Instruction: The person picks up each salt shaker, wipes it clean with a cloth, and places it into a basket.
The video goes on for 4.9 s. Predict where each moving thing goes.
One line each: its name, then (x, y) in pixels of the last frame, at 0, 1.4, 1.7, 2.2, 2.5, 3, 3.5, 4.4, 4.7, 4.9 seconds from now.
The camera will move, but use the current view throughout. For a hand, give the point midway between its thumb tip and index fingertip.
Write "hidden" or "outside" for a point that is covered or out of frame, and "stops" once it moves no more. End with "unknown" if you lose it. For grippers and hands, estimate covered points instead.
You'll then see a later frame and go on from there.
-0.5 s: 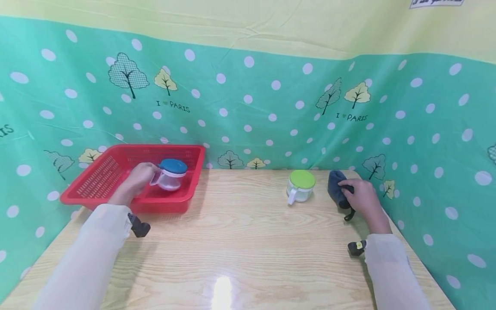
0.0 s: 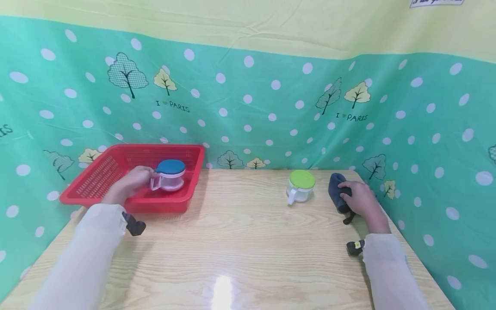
left hand: (153, 178) (149, 176) (158, 166) (193, 157) (221, 163) (246, 173) (267, 185) (293, 194) stops

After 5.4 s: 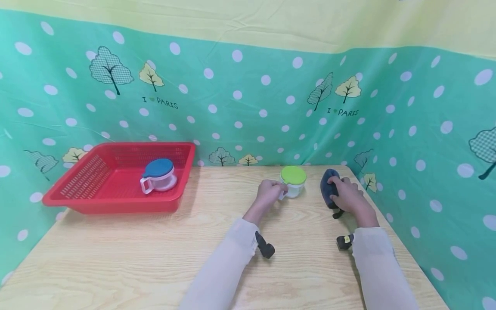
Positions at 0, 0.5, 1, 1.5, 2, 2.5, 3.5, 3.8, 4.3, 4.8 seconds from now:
green-lidded salt shaker: (292, 182) (289, 181) (285, 177) (265, 174) (249, 172) (244, 173) (240, 173) stops
dark blue cloth: (329, 187) (328, 187) (328, 185) (322, 183) (304, 171) (274, 163) (261, 165) (259, 160) (253, 152) (258, 162)
left hand: (285, 190) (279, 187) (272, 182) (251, 179) (233, 179) (228, 181) (225, 180) stops
right hand: (328, 189) (331, 188) (331, 186) (326, 184) (307, 176) (276, 170) (260, 179) (258, 172) (251, 165) (258, 177)

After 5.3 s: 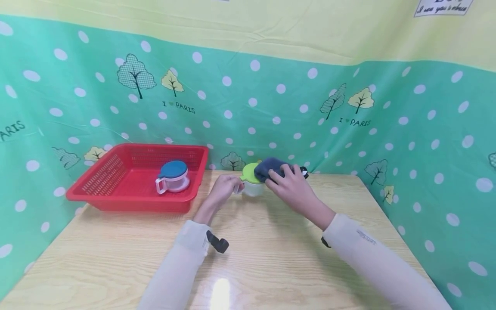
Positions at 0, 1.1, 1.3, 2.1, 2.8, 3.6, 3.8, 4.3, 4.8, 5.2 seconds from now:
dark blue cloth: (270, 169) (268, 173) (265, 171) (262, 172) (259, 164) (275, 175) (272, 180) (272, 184) (275, 180) (269, 186)
right hand: (270, 182) (267, 190) (264, 186) (262, 190) (257, 179) (273, 174) (272, 181) (272, 185) (275, 179) (271, 188)

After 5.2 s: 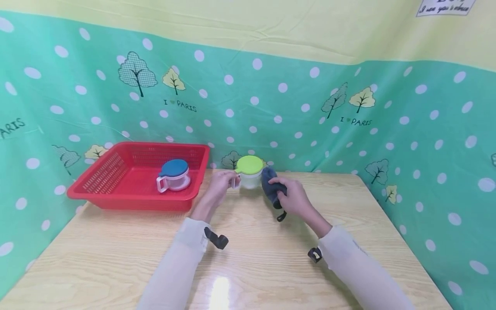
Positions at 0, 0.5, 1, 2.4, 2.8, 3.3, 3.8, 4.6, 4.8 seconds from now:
green-lidded salt shaker: (250, 172) (254, 174) (251, 172) (250, 172) (251, 175) (256, 180) (260, 183) (262, 187) (263, 188)
dark blue cloth: (270, 185) (274, 179) (271, 184) (260, 195) (277, 182) (279, 176) (277, 169) (277, 171) (279, 173)
left hand: (235, 177) (238, 179) (235, 177) (235, 178) (235, 179) (239, 183) (240, 185) stops
right hand: (272, 187) (273, 179) (270, 186) (266, 195) (281, 183) (281, 177) (278, 170) (275, 173) (276, 174)

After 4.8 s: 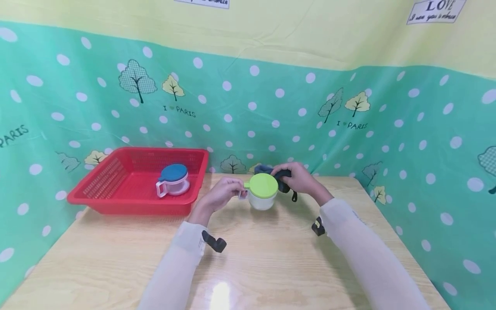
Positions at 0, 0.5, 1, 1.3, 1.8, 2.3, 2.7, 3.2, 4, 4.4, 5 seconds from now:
green-lidded salt shaker: (262, 191) (262, 191) (263, 192) (261, 190) (257, 182) (253, 176) (253, 174) (251, 170) stops
dark blue cloth: (277, 176) (274, 173) (277, 175) (278, 177) (282, 184) (275, 193) (267, 199) (266, 193) (261, 191) (265, 187) (258, 192)
left hand: (241, 191) (240, 192) (240, 192) (239, 191) (237, 183) (234, 180) (234, 178) (233, 175) stops
right hand: (274, 177) (272, 176) (274, 177) (275, 179) (280, 182) (276, 191) (268, 196) (267, 194) (263, 192) (265, 190) (261, 195)

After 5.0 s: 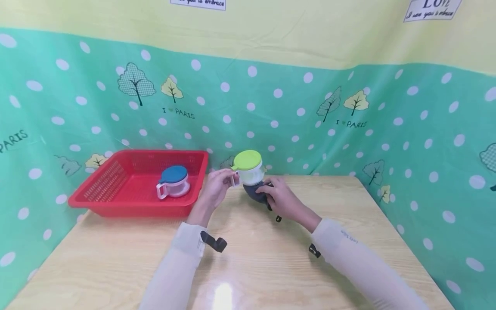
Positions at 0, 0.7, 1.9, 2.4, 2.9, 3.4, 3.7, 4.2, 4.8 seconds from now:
green-lidded salt shaker: (249, 167) (250, 167) (248, 172) (247, 174) (247, 176) (252, 181) stops
dark blue cloth: (257, 192) (263, 187) (271, 169) (269, 161) (268, 162) (266, 158) (266, 164) stops
left hand: (231, 173) (232, 173) (229, 176) (229, 178) (230, 181) (235, 187) stops
right hand: (260, 195) (263, 189) (274, 170) (272, 168) (268, 175) (263, 173) (263, 180) (263, 184) (264, 184)

